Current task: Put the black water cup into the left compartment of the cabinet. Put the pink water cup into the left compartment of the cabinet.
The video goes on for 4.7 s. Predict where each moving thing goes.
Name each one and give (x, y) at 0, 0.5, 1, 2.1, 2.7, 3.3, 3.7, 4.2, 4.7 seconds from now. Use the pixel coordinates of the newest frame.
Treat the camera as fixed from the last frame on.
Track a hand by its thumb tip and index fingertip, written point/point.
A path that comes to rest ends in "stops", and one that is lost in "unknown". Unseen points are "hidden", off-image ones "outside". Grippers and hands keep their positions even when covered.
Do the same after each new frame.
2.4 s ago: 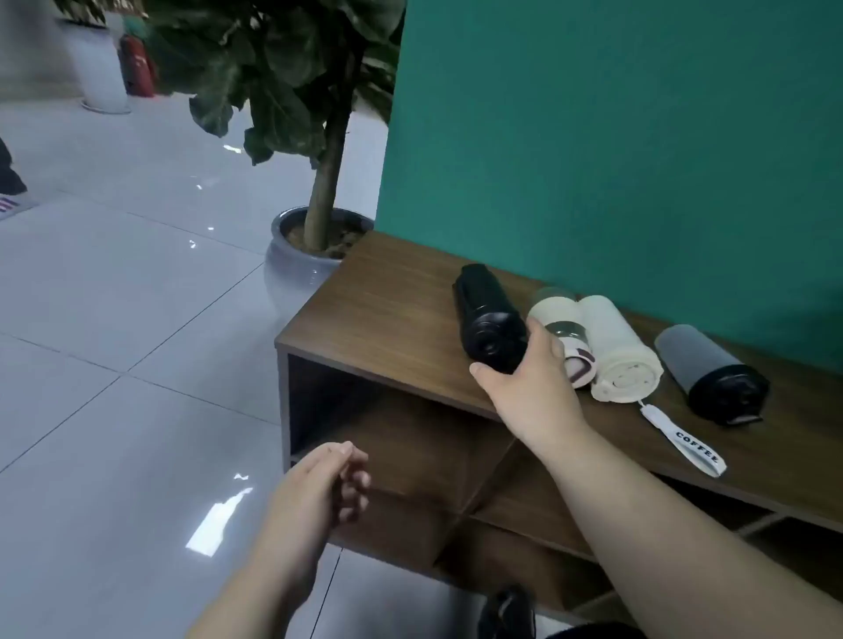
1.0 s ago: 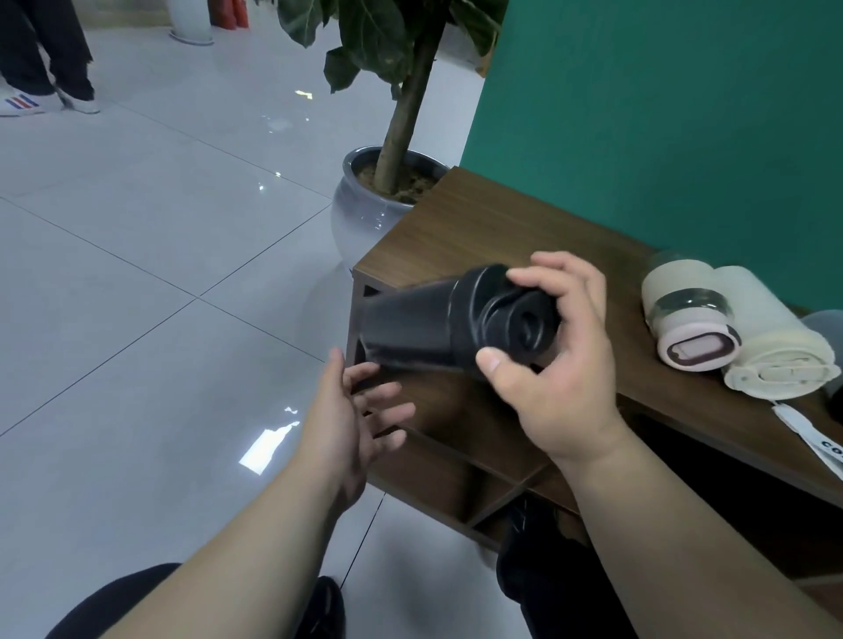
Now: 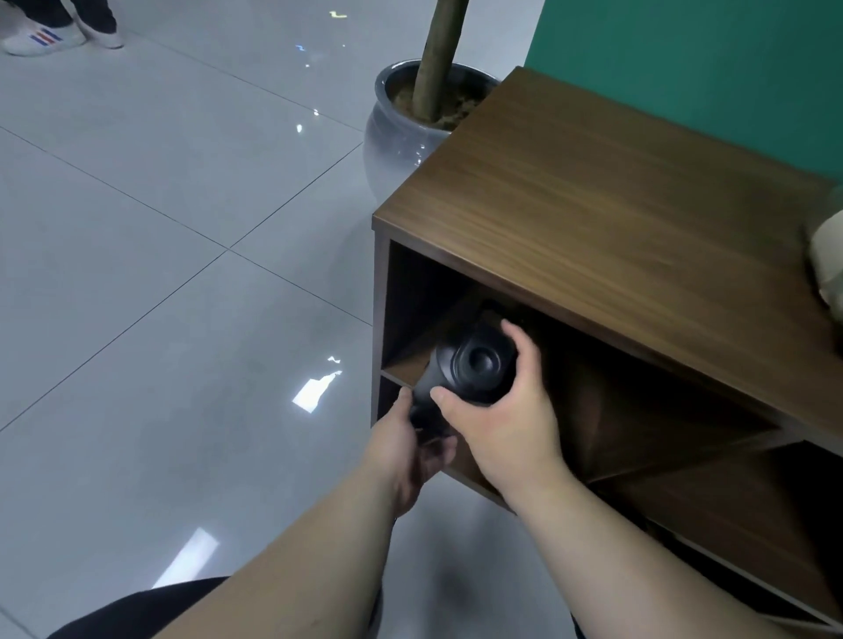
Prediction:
black water cup: (464, 373) (445, 349) (446, 338) (445, 346) stops
pink-lidded glass cup: (829, 257) (829, 257) (829, 257) (829, 257) outside (650, 382) (545, 442) (554, 410) (556, 399)
left hand: (410, 389)/(441, 405) (409, 386)/(432, 386) (411, 384)/(430, 379) (489, 426)/(513, 452) (558, 385)/(585, 401) (513, 363)/(556, 405) (542, 435)/(548, 441) (516, 432)/(537, 422) (513, 427)/(531, 420)
right hand: (432, 393)/(501, 318) (414, 378)/(467, 297) (419, 363)/(470, 293) (683, 465)/(685, 419) (838, 314)/outside outside (556, 502)/(602, 388) (545, 429)/(594, 380) (545, 408)/(592, 374)

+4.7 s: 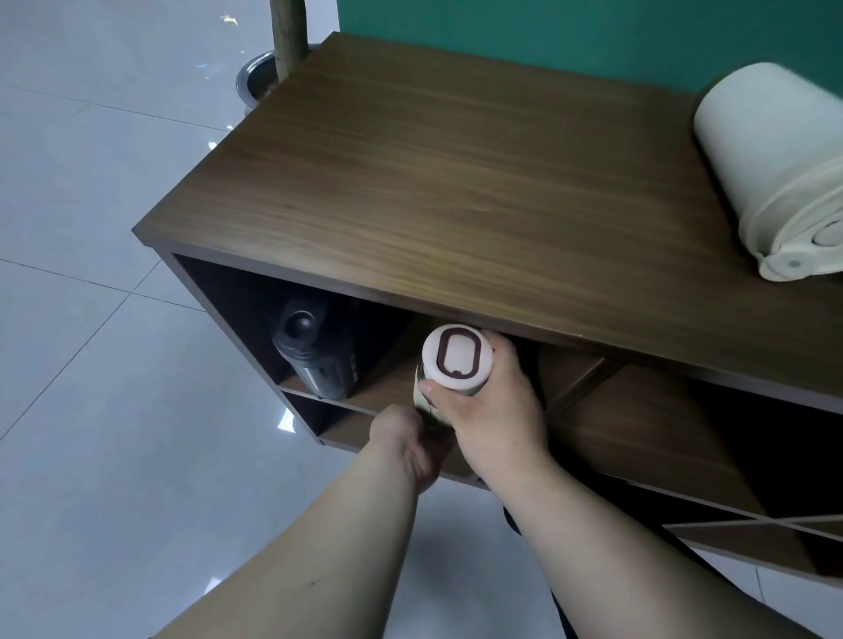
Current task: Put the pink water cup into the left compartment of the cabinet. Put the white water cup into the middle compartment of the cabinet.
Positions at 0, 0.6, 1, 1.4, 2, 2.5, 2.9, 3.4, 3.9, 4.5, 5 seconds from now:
white coffee cup with strap: (776, 169) (776, 169) (776, 169) (776, 169) (817, 172) (834, 548) (659, 482) (612, 419) (610, 408) (614, 408) (640, 412)
left hand: (418, 410)/(439, 397) (414, 411)/(439, 395) (414, 409)/(428, 437) (470, 442)/(472, 445) (525, 444)/(551, 450) (579, 471)/(628, 501) (565, 466)/(614, 492) (565, 431)/(597, 433) (568, 426)/(597, 427) (567, 422)/(596, 427) (584, 448)/(602, 474)
right hand: (419, 387)/(464, 339) (414, 399)/(466, 339) (497, 426)/(530, 345) outside (833, 227)/outside outside (689, 591)/(775, 431) (612, 462)/(668, 382) (601, 428)/(663, 373) (599, 426)/(658, 374) (741, 473)/(743, 400)

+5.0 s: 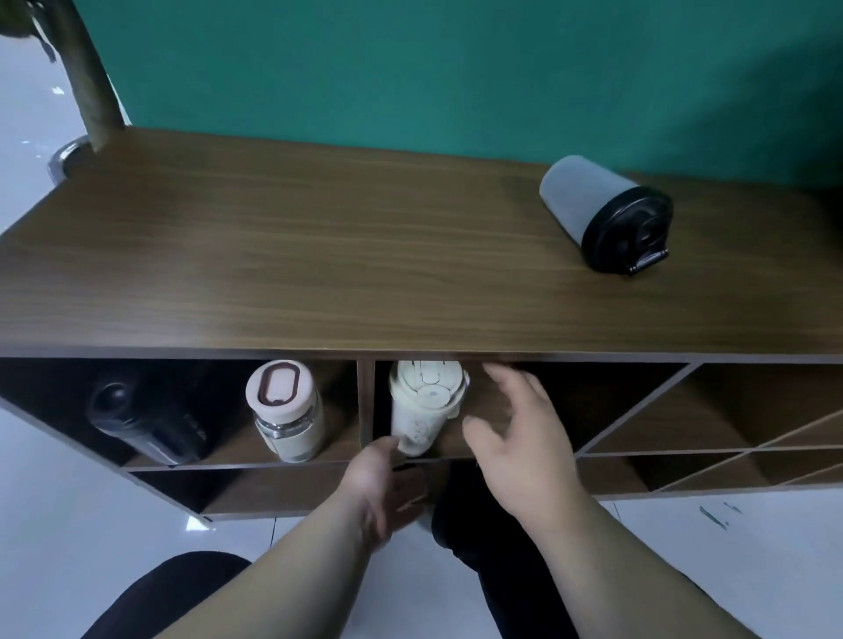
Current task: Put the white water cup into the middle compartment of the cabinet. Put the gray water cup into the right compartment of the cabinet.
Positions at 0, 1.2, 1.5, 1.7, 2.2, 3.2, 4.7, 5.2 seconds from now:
gray shaker cup with black lid: (607, 215) (566, 278) (541, 448) (549, 455) (532, 416) (533, 412) (530, 411) (542, 405)
left hand: (406, 437)/(428, 455) (440, 391)/(472, 407) (463, 399)/(489, 419) (486, 443)/(515, 449) (499, 432)/(530, 445) (503, 439)/(498, 445) (517, 447)/(502, 413) (498, 510)/(488, 444)
right hand: (468, 419)/(480, 368) (597, 297)/(666, 244) (594, 486)/(606, 381) (580, 465)/(630, 379) (532, 442)/(554, 372) (530, 433)/(548, 370) (525, 431)/(547, 371) (583, 440)/(592, 363)

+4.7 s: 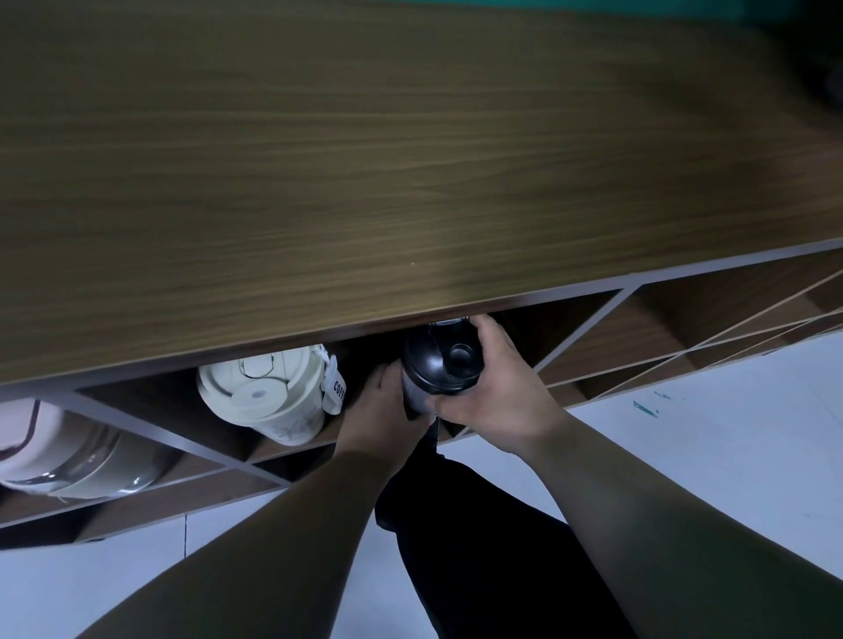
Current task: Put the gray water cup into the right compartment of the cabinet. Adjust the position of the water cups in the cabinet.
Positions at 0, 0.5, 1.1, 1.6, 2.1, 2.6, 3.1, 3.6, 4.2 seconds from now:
pink-lidded glass cup: (79, 451) (79, 451) (79, 451) (79, 451) (79, 451) (79, 451) (79, 451) (63, 437) (77, 431)
white coffee cup with strap: (269, 393) (269, 393) (270, 400) (287, 382) (295, 380) (280, 392) (296, 389) stops
gray shaker cup with black lid: (439, 365) (457, 357) stops
left hand: (430, 407)/(410, 368) (406, 498)/(390, 416) (301, 488)/(249, 420) (292, 440)/(270, 416) (290, 443)/(269, 424) (299, 460)/(268, 433) (87, 576)/(68, 529) (99, 497)/(80, 434) (118, 494)/(94, 440)
right hand: (422, 404)/(451, 313) (490, 415)/(495, 304) (249, 451)/(307, 335) (209, 442)/(264, 331) (219, 441)/(267, 338) (223, 465)/(280, 339) outside outside/(35, 387) outside/(42, 397)

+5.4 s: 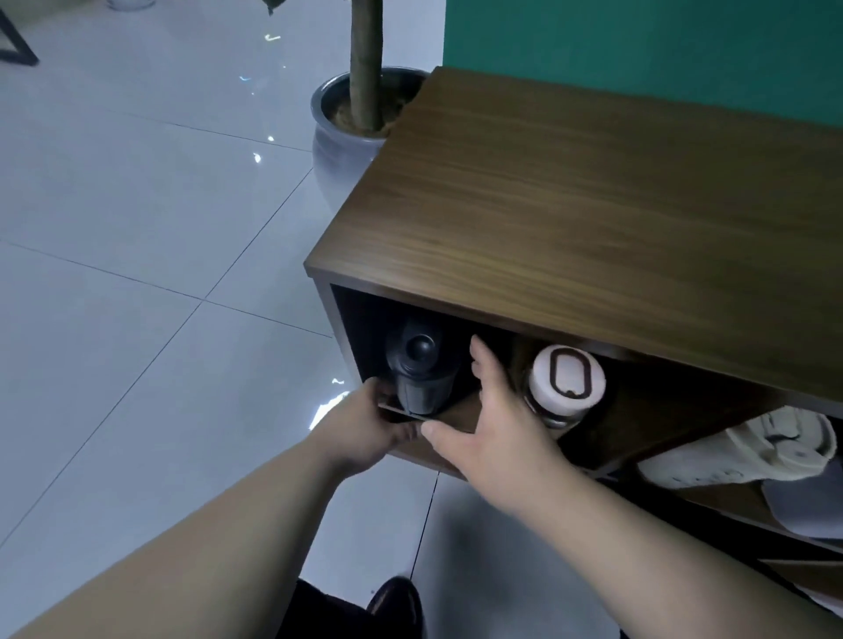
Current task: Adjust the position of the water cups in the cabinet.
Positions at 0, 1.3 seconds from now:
left hand: (419, 430)/(396, 393) (423, 402)/(411, 369)
right hand: (422, 424)/(471, 330) (402, 387)/(454, 319)

